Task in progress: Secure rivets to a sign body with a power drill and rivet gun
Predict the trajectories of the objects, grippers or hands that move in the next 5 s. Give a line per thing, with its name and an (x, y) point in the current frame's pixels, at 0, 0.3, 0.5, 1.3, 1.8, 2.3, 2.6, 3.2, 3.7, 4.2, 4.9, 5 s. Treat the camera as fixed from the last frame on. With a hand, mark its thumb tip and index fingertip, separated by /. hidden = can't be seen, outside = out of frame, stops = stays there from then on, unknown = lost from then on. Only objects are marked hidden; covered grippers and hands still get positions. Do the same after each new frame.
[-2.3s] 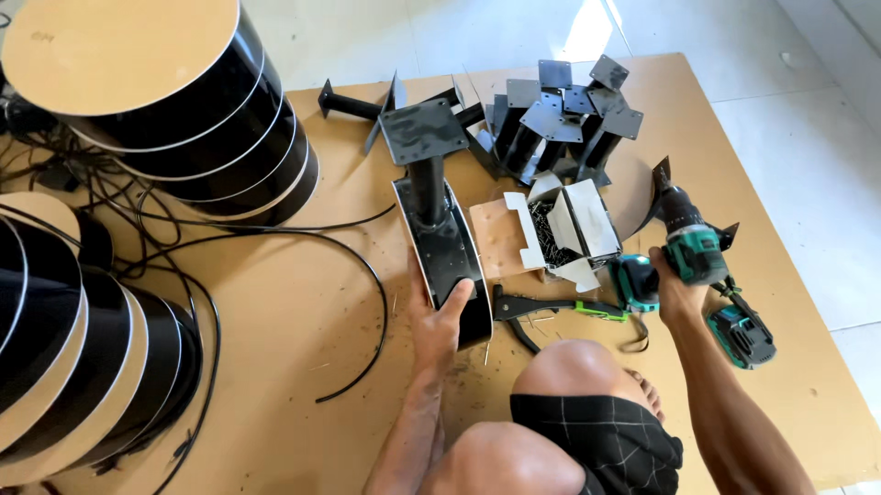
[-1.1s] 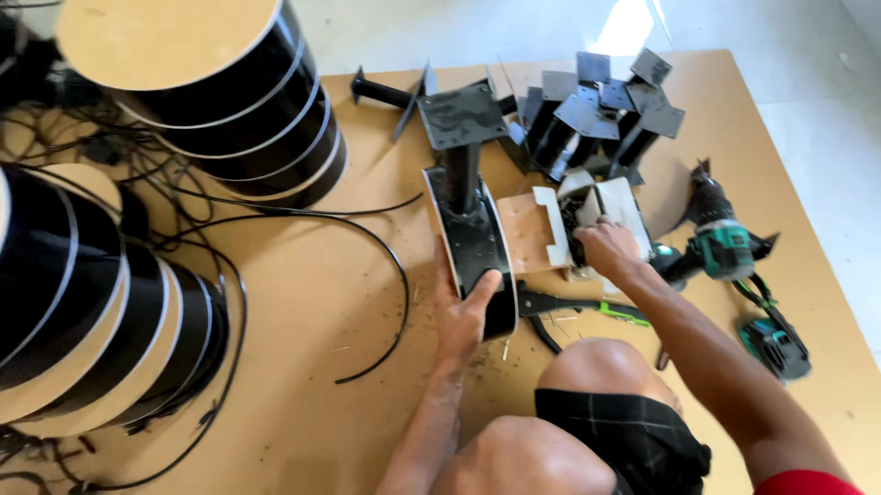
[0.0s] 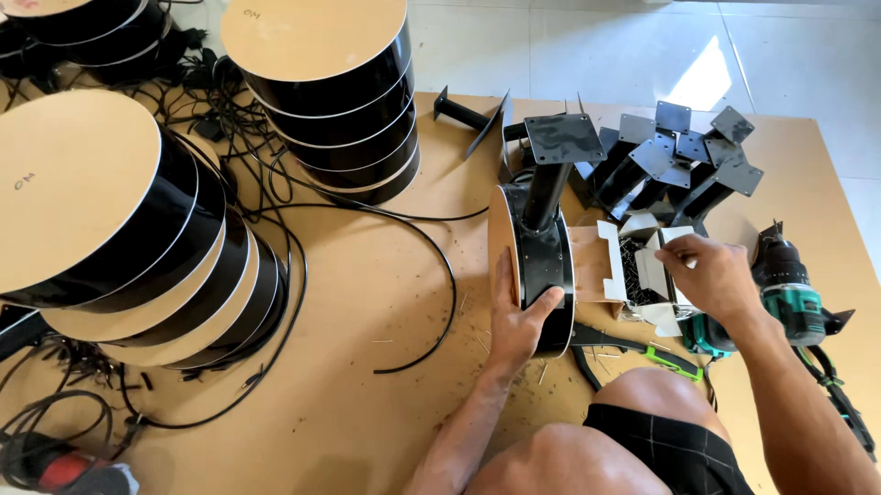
black and green hand rivet gun: (619, 351) (619, 351) (619, 351) (619, 351) (619, 351) (625, 351) (629, 349) (638, 318) (627, 313) (620, 312) stops
small rivet: (661, 247) (594, 251) (538, 254) (533, 258) (533, 258) (533, 258) (533, 258) hidden hidden hidden hidden hidden
right hand: (660, 253)/(664, 255) (599, 282)/(598, 276) (548, 261)/(545, 257) (572, 262)/(559, 251) (569, 386)/(584, 329) (583, 378)/(594, 321) (634, 369)/(621, 324) (593, 287)/(627, 294) (586, 281)/(620, 288) stops

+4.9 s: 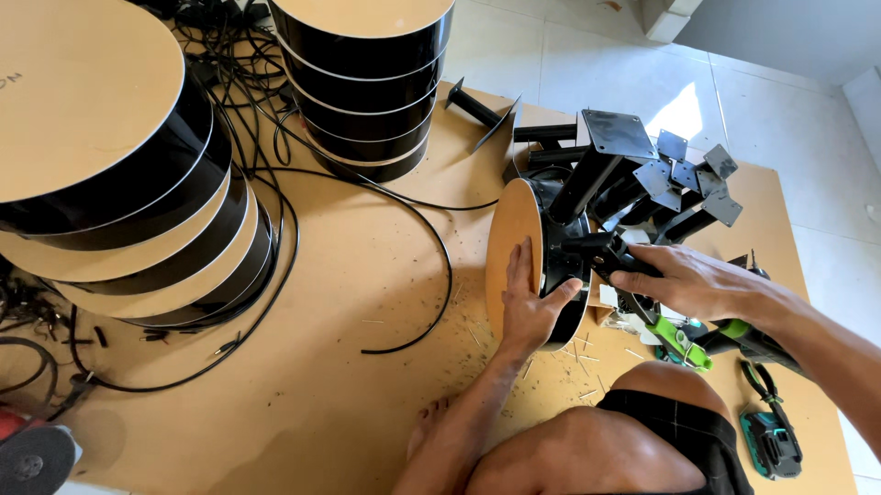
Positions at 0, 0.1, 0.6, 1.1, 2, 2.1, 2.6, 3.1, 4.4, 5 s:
black and green hand rivet gun: (669, 300) (667, 300) (684, 312) (679, 314) (692, 331) (687, 339) (723, 327) (718, 327) (750, 321) (772, 308)
left hand: (575, 282)/(525, 239) (575, 282)/(525, 239) (574, 283)/(526, 240) (579, 284)/(525, 239) (583, 294)/(527, 244) (582, 291)/(527, 242) (578, 290)/(526, 241) (579, 288)/(525, 240) (578, 287)/(525, 240) (721, 320)/(692, 329)
right hand: (610, 276)/(632, 289) (610, 277)/(636, 289) (582, 272)/(604, 237) (590, 292)/(603, 260) (581, 312)/(594, 302) (578, 311)/(592, 302) (599, 299)/(604, 292) (579, 312)/(590, 301) (581, 296)/(594, 289) (589, 269)/(602, 253)

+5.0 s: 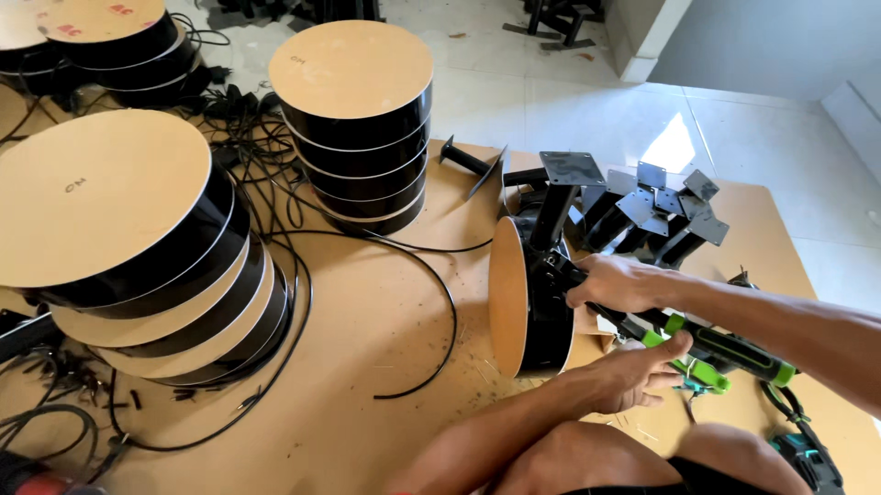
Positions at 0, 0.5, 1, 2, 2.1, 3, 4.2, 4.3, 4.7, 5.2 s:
round black sign body with mounting bracket: (533, 292) (533, 292) (533, 292) (538, 274) (539, 274) (544, 274) stops
black and green hand rivet gun: (654, 323) (654, 319) (649, 326) (702, 352) (703, 349) (598, 368) (620, 367) stops
left hand: (688, 340)/(680, 353) (703, 326)/(677, 338) (701, 343)/(670, 361) (580, 331)/(547, 263) (578, 333)/(547, 264) (578, 345)/(537, 276) (577, 346)/(518, 284) (576, 346)/(524, 284) (575, 346)/(539, 285) (565, 295)/(510, 265)
right hand: (568, 302)/(582, 286) (557, 300)/(575, 258) (599, 335)/(625, 319) (669, 359)/(674, 370) (665, 358)/(677, 379) (561, 385)/(570, 382) (574, 361)/(559, 321) (583, 348)/(572, 321) (552, 288)/(568, 254) (551, 286)/(554, 259)

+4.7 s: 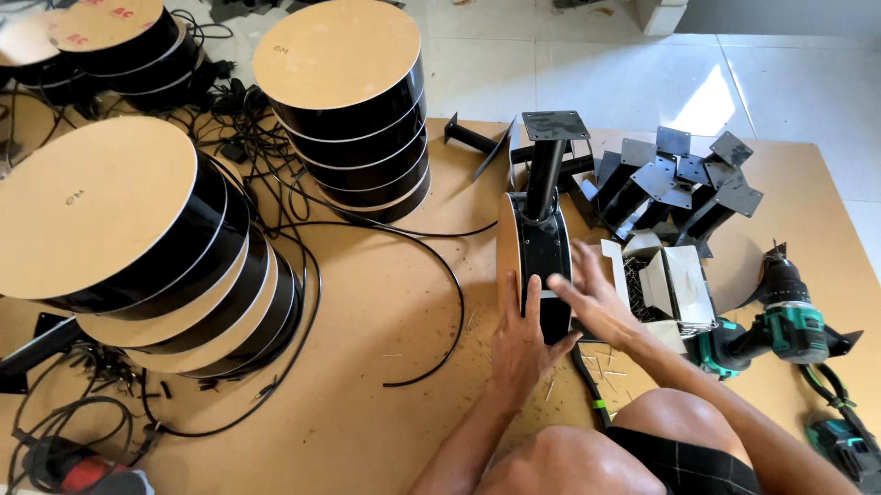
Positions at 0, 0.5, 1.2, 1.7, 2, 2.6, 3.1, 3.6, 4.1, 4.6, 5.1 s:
left hand: (577, 336)/(534, 274) (560, 285)/(506, 253) (544, 284)/(508, 256) (547, 284)/(513, 254) (546, 286)/(513, 256) (548, 283)/(515, 255) (564, 283)/(514, 254) (579, 282)/(522, 246) (583, 293)/(512, 248) stops
right hand: (547, 278)/(567, 239) (547, 275)/(553, 245) (547, 286)/(549, 257) (551, 291)/(555, 260) (549, 291)/(553, 260) (549, 291)/(553, 258) (550, 293)/(558, 260) (549, 306)/(557, 269) (534, 255)/(578, 202) (514, 249)/(549, 200) (514, 249)/(548, 202)

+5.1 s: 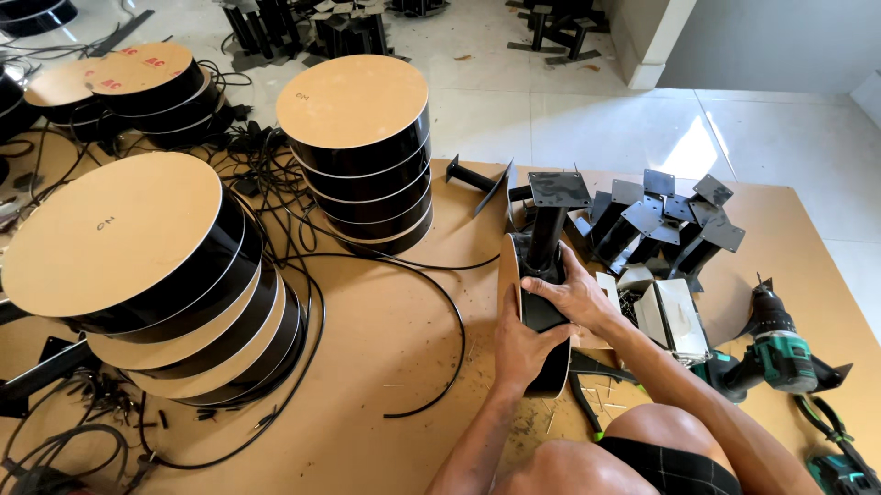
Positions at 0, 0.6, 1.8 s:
right hand: (515, 280)/(545, 237) (519, 275)/(547, 237) (532, 264)/(549, 239)

